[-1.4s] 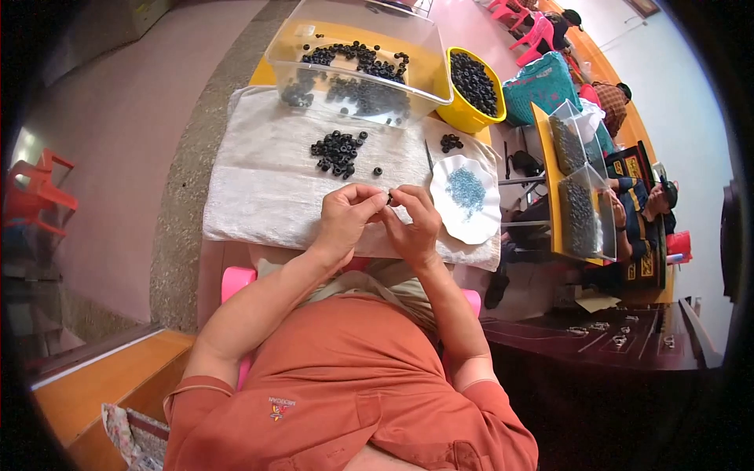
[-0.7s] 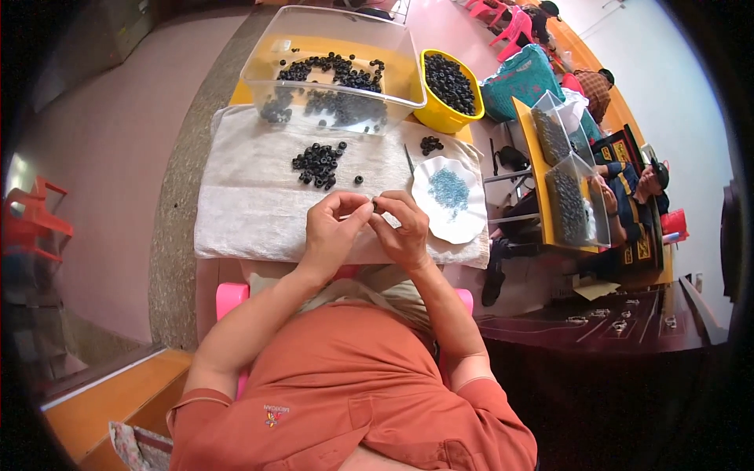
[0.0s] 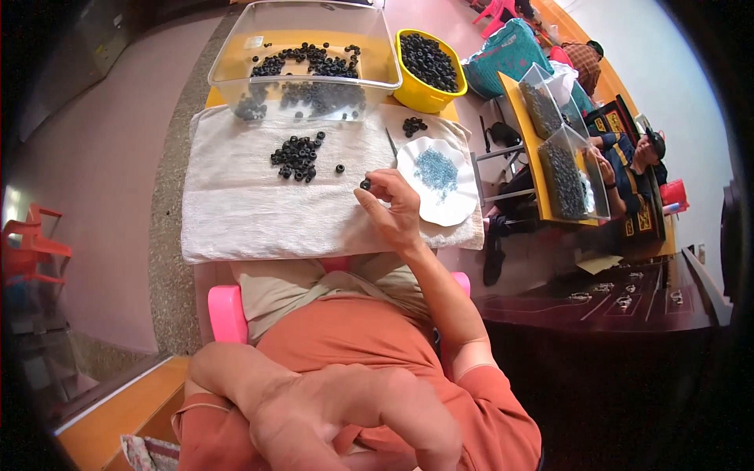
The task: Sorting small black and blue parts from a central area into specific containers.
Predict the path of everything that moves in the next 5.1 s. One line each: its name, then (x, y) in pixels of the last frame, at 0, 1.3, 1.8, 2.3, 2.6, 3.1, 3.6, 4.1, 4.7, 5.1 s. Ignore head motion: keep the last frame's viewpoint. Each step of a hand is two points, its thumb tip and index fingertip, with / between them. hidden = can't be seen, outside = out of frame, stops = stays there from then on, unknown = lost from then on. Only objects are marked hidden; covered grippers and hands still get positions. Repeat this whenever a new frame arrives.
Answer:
small black plastic ring: (365, 185) (384, 178) (384, 183) (407, 165) hidden hidden hidden hidden hidden hidden
small black plastic ring: (339, 168) (339, 168) (339, 168) (339, 168) (339, 168) (339, 168) (339, 168) (339, 168) (342, 170) (337, 194)
left hand: outside (331, 190)/(330, 187) (330, 197)/(331, 194) (331, 198)/(332, 195) (334, 200)/(335, 197) (335, 203)/(335, 198) (334, 198)/(334, 197) (325, 191)/(323, 186) (326, 193)/(323, 185) (328, 185)/(330, 185)
right hand: (360, 194)/(368, 176) (376, 186)/(383, 172) (376, 189)/(381, 182) (404, 172)/(405, 158) (445, 114)/(444, 104) (457, 104)/(456, 101) (421, 151)/(421, 143) (370, 170)/(370, 158) (346, 175)/(343, 169) (334, 203)/(340, 191)

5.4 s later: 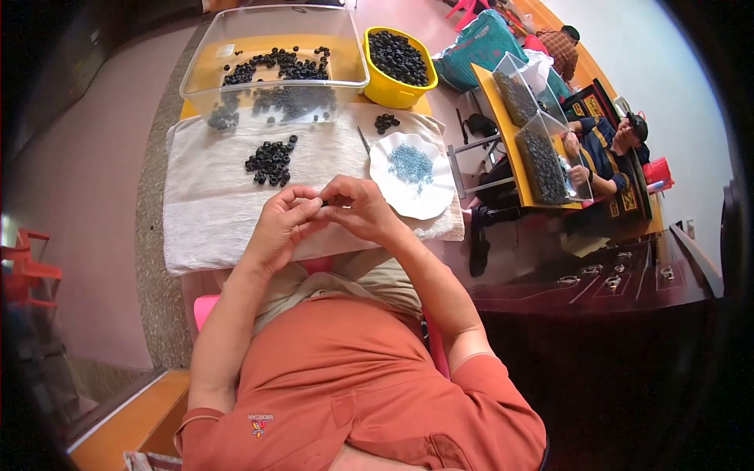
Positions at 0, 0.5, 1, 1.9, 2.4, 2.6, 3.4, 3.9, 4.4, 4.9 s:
small black plastic ring: (324, 203) (337, 220) (335, 214) (329, 205) (335, 210) (339, 214) (335, 212) (329, 201) hidden hidden
left hand: (316, 201)/(315, 196) (332, 218)/(328, 215) (333, 213)/(330, 211) (327, 205)/(330, 200) (332, 211)/(336, 203) (337, 215)/(339, 205) (339, 219)/(334, 210) (329, 207)/(330, 197) (336, 207)/(334, 198) (337, 206)/(334, 198)
right hand: (320, 213)/(327, 202) (355, 228)/(354, 211) (418, 199)/(419, 196) (400, 194)/(397, 188) (355, 204)/(352, 200) (345, 208)/(343, 206) (344, 209)/(342, 216) (338, 207)/(333, 201) (305, 183)/(297, 170) (302, 176)/(299, 167)

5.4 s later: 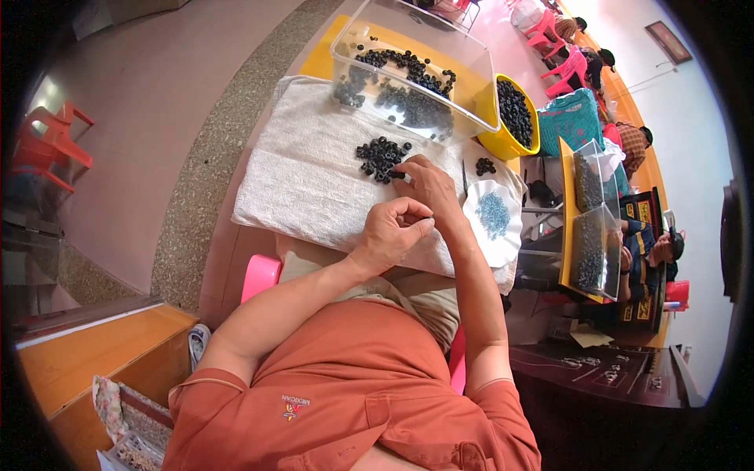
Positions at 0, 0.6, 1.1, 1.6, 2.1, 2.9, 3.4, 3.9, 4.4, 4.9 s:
small black plastic ring: hidden hidden (428, 173) (426, 199) (427, 209) (425, 211) (423, 209) (422, 215) (425, 212) (427, 209)
left hand: (430, 224)/(429, 215) (430, 222)/(429, 215) (421, 215)/(420, 208) (418, 215)/(418, 208) (424, 218)/(420, 207) (423, 220)/(420, 213) (419, 215)/(416, 207) (417, 213)/(413, 205) (415, 212)/(412, 204) (416, 206)/(416, 204)
right hand: (400, 182)/(399, 170) (401, 173)/(402, 167) (430, 177)/(426, 176) (431, 198)/(431, 196) (429, 212)/(430, 208) (430, 220)/(427, 211) (423, 222)/(424, 208) (412, 226)/(419, 206) (412, 223)/(420, 203) (417, 219)/(431, 200)

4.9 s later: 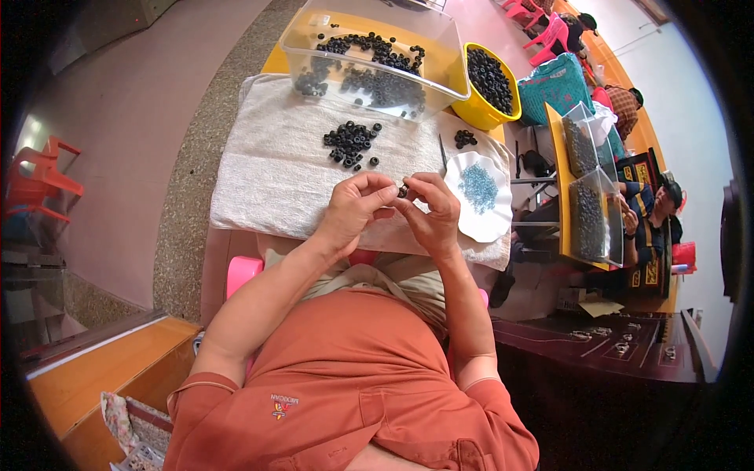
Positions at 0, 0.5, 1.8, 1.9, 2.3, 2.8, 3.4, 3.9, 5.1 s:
small black plastic ring: (373, 161) (373, 161) (373, 161) (373, 161) (375, 161) (389, 181) (396, 191) (397, 189) (408, 204)
right hand: (395, 201)/(405, 180) (398, 203)/(406, 187) (468, 129)/(470, 119) (454, 136)/(455, 127) (378, 168)/(379, 157) (391, 193)/(386, 174) (397, 203)/(395, 187) (396, 200)/(395, 185) (400, 212)/(397, 195)

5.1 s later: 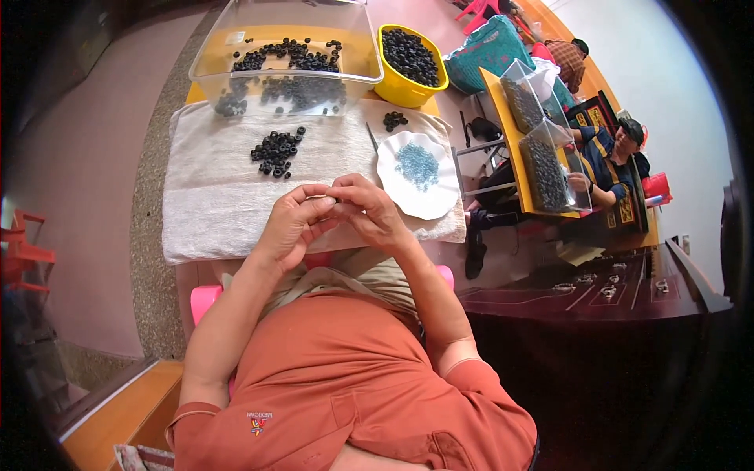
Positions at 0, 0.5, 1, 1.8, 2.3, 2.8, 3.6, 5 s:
small black plastic ring: (337, 200) (334, 196) (340, 200) (340, 202) (348, 210) (354, 219) (342, 208) (354, 216)
tiny translucent blue part: hidden hidden hidden hidden (375, 209) (360, 215) hidden hidden
left hand: (328, 200)/(328, 190) (325, 195)/(326, 189) (330, 199)/(331, 194) (332, 200)/(333, 196) (342, 208)/(345, 202) (350, 219)/(353, 213) (343, 209)/(343, 206) (355, 218)/(356, 210)
right hand: (336, 209)/(328, 193) (390, 193)/(390, 186) (420, 189)/(419, 188) (420, 195)/(417, 187) (377, 214)/(379, 205) (364, 222)/(363, 214) (353, 215)/(349, 203) (294, 182)/(289, 176)

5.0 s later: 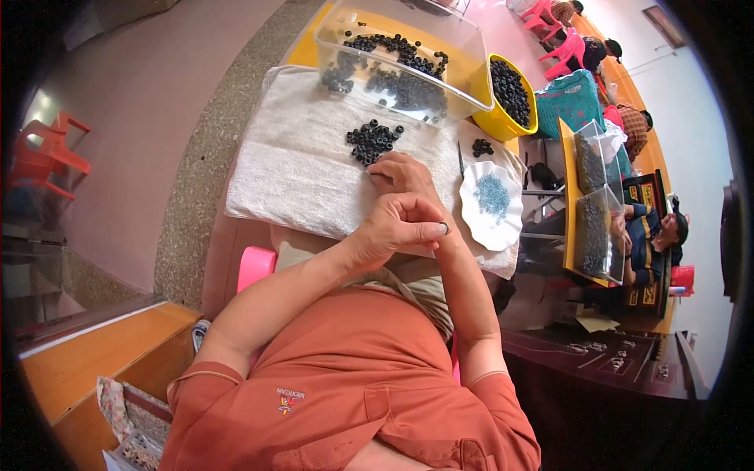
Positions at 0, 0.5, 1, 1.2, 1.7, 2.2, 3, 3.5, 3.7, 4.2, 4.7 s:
small black plastic ring: (447, 228) (445, 226) (431, 203) (430, 206) (431, 209) (430, 206) (420, 204) stops
small black plastic ring: hidden hidden (427, 185) (435, 197) (433, 204) (431, 204) (420, 201) stops
left hand: (438, 229)/(441, 223) (438, 227)/(439, 221) (425, 207)/(425, 201) (424, 206)/(423, 199) (428, 213)/(425, 206) (423, 211)/(423, 205) (415, 204)/(412, 195) (415, 205)/(409, 198) (415, 205)/(410, 199) (416, 207)/(409, 203) (416, 209)/(408, 205)
right hand: (379, 175)/(376, 169) (387, 185)/(388, 172) (430, 187)/(431, 179) (440, 200)/(440, 192) (435, 209)/(438, 203) (433, 216)/(433, 203) (410, 219)/(420, 198) (413, 212)/(423, 195) stops

